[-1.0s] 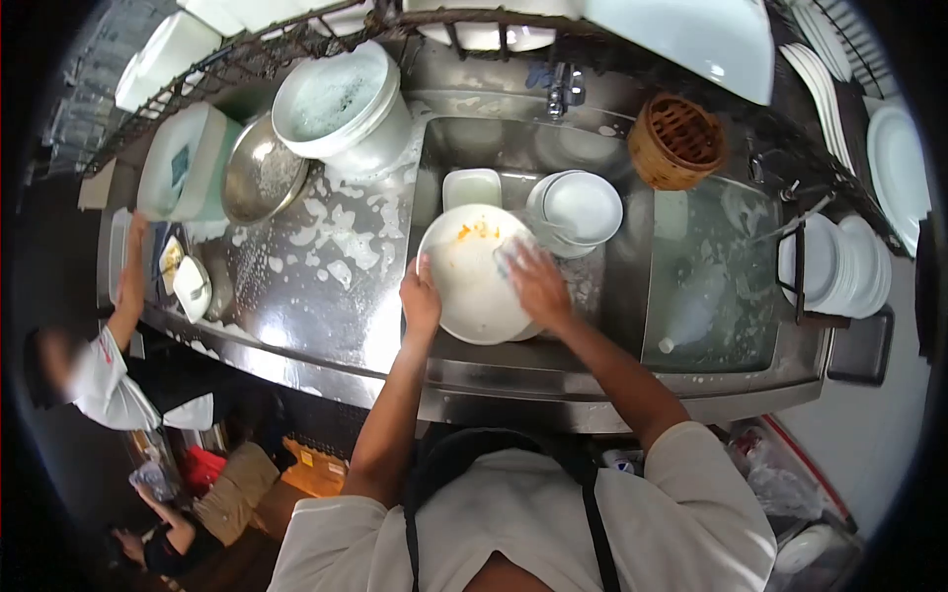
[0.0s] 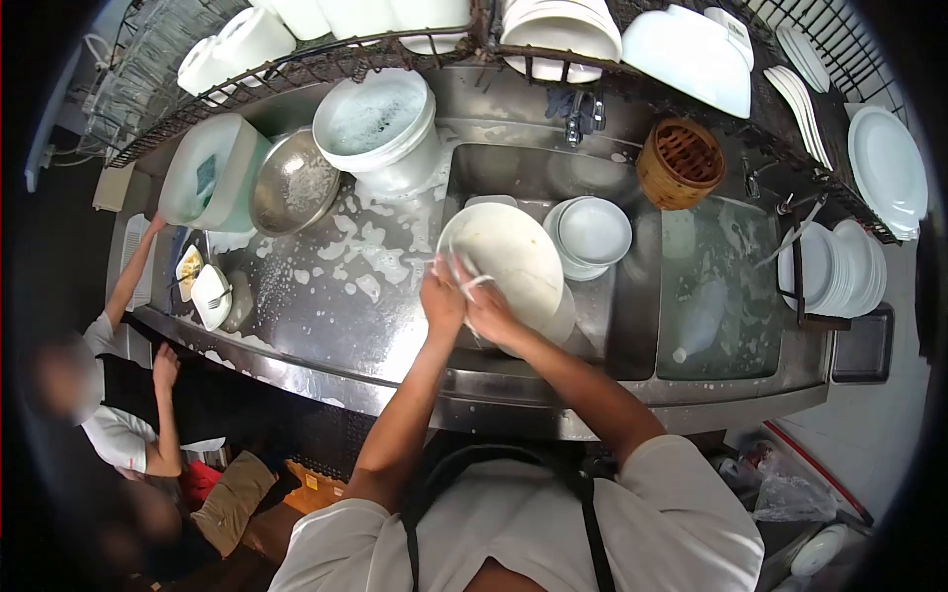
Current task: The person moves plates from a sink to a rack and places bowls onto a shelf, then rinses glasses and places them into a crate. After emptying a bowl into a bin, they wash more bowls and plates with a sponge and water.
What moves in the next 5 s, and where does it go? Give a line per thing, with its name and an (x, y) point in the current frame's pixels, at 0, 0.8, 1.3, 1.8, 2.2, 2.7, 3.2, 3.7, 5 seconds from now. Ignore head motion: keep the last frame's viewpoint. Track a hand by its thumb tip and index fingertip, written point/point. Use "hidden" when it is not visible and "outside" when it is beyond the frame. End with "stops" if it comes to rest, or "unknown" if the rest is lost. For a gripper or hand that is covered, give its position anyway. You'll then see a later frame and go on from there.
white round plate: (501, 271) (497, 266) (483, 249) (486, 265) (429, 254) (367, 285) (335, 289) stops
white round plate: (554, 317) (554, 317) (554, 317) (554, 317) (554, 317) (554, 317) (554, 317) (533, 314) (476, 266)
green soapy sponge: (465, 272) (509, 218) (436, 252) (454, 259) (470, 265) (362, 104) (384, 127) (596, 288) (522, 243)
left hand: (438, 257)/(446, 263) (438, 252)/(449, 255) (410, 249)/(423, 252) (427, 257)/(437, 262) (377, 257)/(381, 251) (311, 298)/(312, 302) (286, 285)/(278, 280) (520, 281)/(519, 271) (416, 275)/(430, 270)
right hand: (475, 297)/(458, 262) (481, 242)/(479, 230) (453, 272)/(441, 260) (460, 229)/(436, 228) (446, 237)/(430, 235) (363, 123)/(364, 106) (371, 135)/(379, 124) (603, 291)/(604, 266) (525, 272)/(509, 252)

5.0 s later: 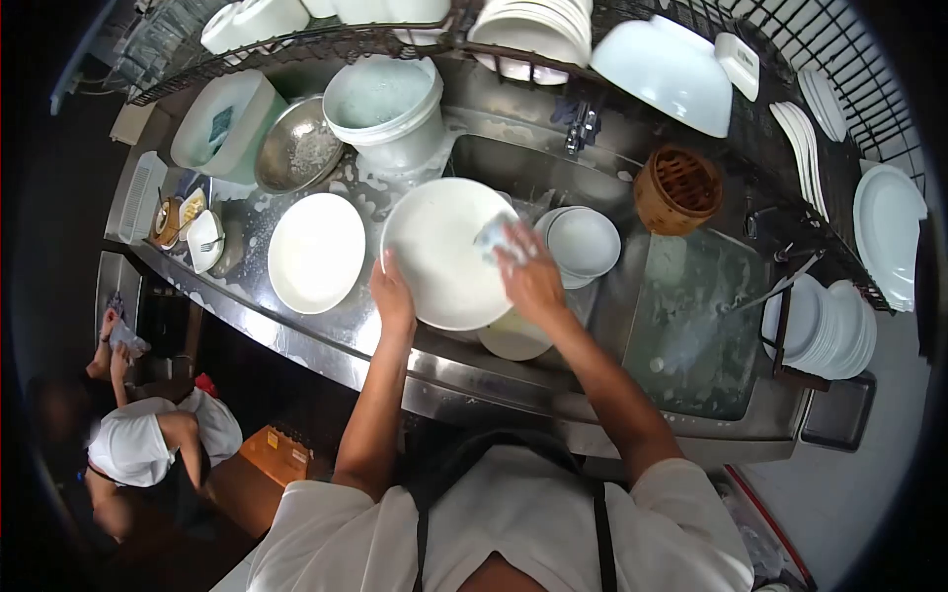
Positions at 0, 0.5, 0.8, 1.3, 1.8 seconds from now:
white round plate: (452, 253) (422, 257) (396, 240) (365, 242) (304, 255)
green soapy sponge: (498, 238) (473, 191) (472, 211) (471, 242) (470, 270)
left hand: (391, 251)/(406, 249) (371, 252)/(376, 258) (355, 226)/(368, 236) (328, 237)/(342, 236) (261, 270)/(263, 276)
right hand: (496, 266)/(484, 245) (483, 201)/(477, 194) (400, 240)/(380, 236) (389, 214)/(376, 209) (487, 249)/(466, 246)

